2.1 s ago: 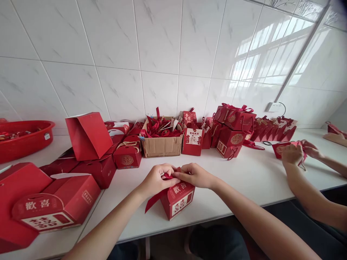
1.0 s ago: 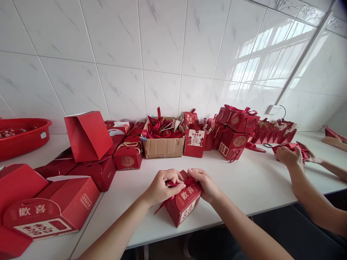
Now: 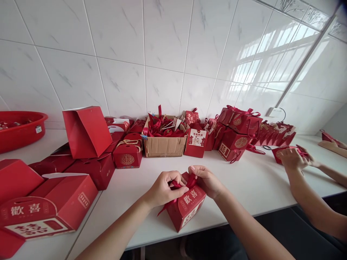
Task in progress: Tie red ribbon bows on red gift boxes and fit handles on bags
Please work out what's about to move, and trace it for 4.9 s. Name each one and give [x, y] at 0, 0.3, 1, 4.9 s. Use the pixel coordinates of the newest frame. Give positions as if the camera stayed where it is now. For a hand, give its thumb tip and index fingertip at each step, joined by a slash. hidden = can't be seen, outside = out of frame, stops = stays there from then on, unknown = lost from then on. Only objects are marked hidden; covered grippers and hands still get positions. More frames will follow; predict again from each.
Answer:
red gift box with ribbon bow: [184, 204] [185, 204] [185, 200] [237, 100]
left hand: [187, 189]/[175, 189] [185, 183]/[174, 190] [174, 171]/[175, 181] unknown
right hand: [190, 166]/[197, 178] [193, 166]/[197, 178] [178, 225]/[210, 195] [232, 98]/[247, 94]

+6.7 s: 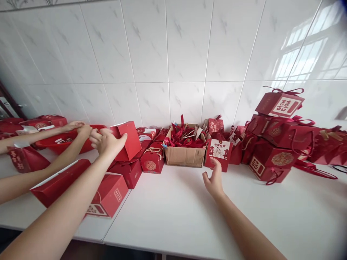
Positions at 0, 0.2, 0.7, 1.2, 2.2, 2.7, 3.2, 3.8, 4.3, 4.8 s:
red paper gift bag: [126, 140] [126, 139] [162, 149] [189, 179] [204, 187] [200, 186] [196, 186] [195, 183] [190, 186] [189, 187]
white and red printed card: hidden hidden hidden hidden [194, 128] [226, 137] [238, 174] [187, 169] [183, 173] [184, 173]
right hand: [206, 172]/[209, 158] [208, 171]/[212, 158] [208, 163]/[207, 160] [203, 167]/[204, 157] [190, 123]/[192, 123] [224, 144]/[237, 129] [239, 149]/[237, 138] [191, 155]/[195, 164] [190, 161]/[192, 163] [192, 161]/[194, 166]

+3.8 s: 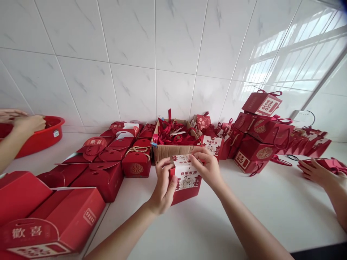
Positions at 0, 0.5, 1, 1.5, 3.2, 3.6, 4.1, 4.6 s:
red paper gift bag: [185, 183] [181, 188] [182, 188] [181, 187] [182, 184] [181, 187] stops
white and red printed card: [186, 173] [181, 177] [183, 178] [182, 177] [183, 182] stops
red strap handle: hidden hidden hidden hidden hidden hidden [193, 123] [196, 144]
left hand: [174, 176]/[175, 166] [178, 171]/[176, 167] [180, 171]/[177, 168] [179, 171]/[175, 172] [177, 176]/[177, 180] [176, 176]/[175, 180] [176, 172]/[174, 176] [177, 174]/[174, 176]
right hand: [190, 156]/[193, 165] [189, 163]/[190, 165] [192, 162]/[193, 168] [192, 161]/[195, 168] [174, 131]/[175, 129] [176, 118]/[177, 118] [199, 125]/[196, 122] [205, 150]/[204, 139]

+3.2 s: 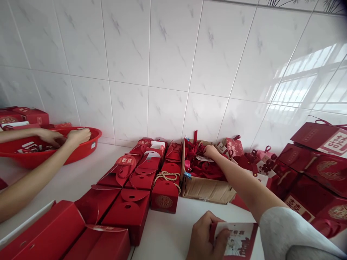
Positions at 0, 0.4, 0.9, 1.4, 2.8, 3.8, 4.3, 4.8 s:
red paper gift bag: [233, 244] [234, 249] [230, 250] [234, 253] outside outside outside outside
white and red printed card: [234, 240] [235, 239] [232, 234] [235, 237] outside outside outside [258, 247]
red strap handle: hidden hidden [241, 155] [261, 193] outside [298, 228] [258, 196] [276, 201]
left hand: [226, 229]/[222, 232] [225, 228]/[221, 232] [226, 224]/[221, 227] [228, 227]/[222, 228] outside [264, 221]/[258, 224] outside/[266, 247] [253, 240]/[243, 228]
right hand: [202, 152]/[203, 150] [207, 140]/[208, 139] [251, 159]/[246, 155] [280, 208]/[271, 187] outside [306, 236]/[304, 232] [294, 216]/[293, 211] [281, 233]/[282, 229]

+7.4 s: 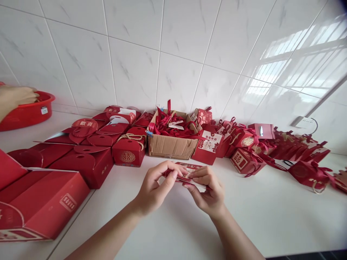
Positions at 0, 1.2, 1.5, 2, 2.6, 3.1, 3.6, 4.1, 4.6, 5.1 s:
white and red printed card: [191, 183] [190, 184] [189, 186] [189, 185] [186, 180] stops
red strap handle: [179, 177] [174, 176] [172, 177] [171, 181] [171, 178] [170, 175] [173, 175] stops
left hand: [177, 171]/[182, 178] [183, 176]/[183, 178] [181, 188]/[185, 179] [181, 188]/[181, 184] [182, 180]/[182, 179] [181, 178]/[173, 160] [182, 178]/[173, 161] [181, 179]/[173, 169] [182, 181]/[178, 169] [181, 179]/[178, 170]
right hand: [187, 184]/[194, 185] [185, 184]/[192, 185] [185, 186]/[192, 187] [184, 185]/[191, 189] [183, 182]/[184, 167] [183, 181]/[180, 170] [183, 181]/[185, 176] [184, 181]/[186, 183] stops

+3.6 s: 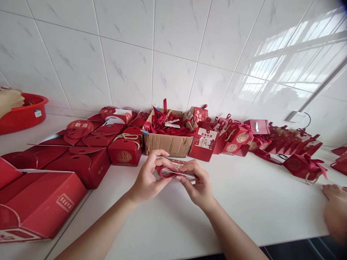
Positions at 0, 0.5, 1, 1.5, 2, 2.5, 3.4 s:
red paper gift bag: [176, 170] [176, 171] [177, 172] [178, 171] hidden [261, 160] [271, 156]
white and red printed card: [181, 175] [180, 176] [181, 176] [181, 175] [213, 161] [266, 160] [271, 150]
red strap handle: [168, 172] [169, 171] [169, 170] [169, 169] [220, 149] [276, 160] hidden
left hand: [177, 174]/[168, 159] [176, 175]/[167, 166] [177, 177]/[172, 166] [175, 175]/[173, 167] [174, 170]/[170, 155] [177, 172]/[172, 157] [177, 176]/[174, 162]
right hand: [178, 177]/[179, 172] [179, 177]/[181, 179] [180, 176]/[183, 178] [179, 175]/[182, 177] [223, 155]/[226, 159] [268, 164]/[289, 165] [258, 166]/[263, 163]

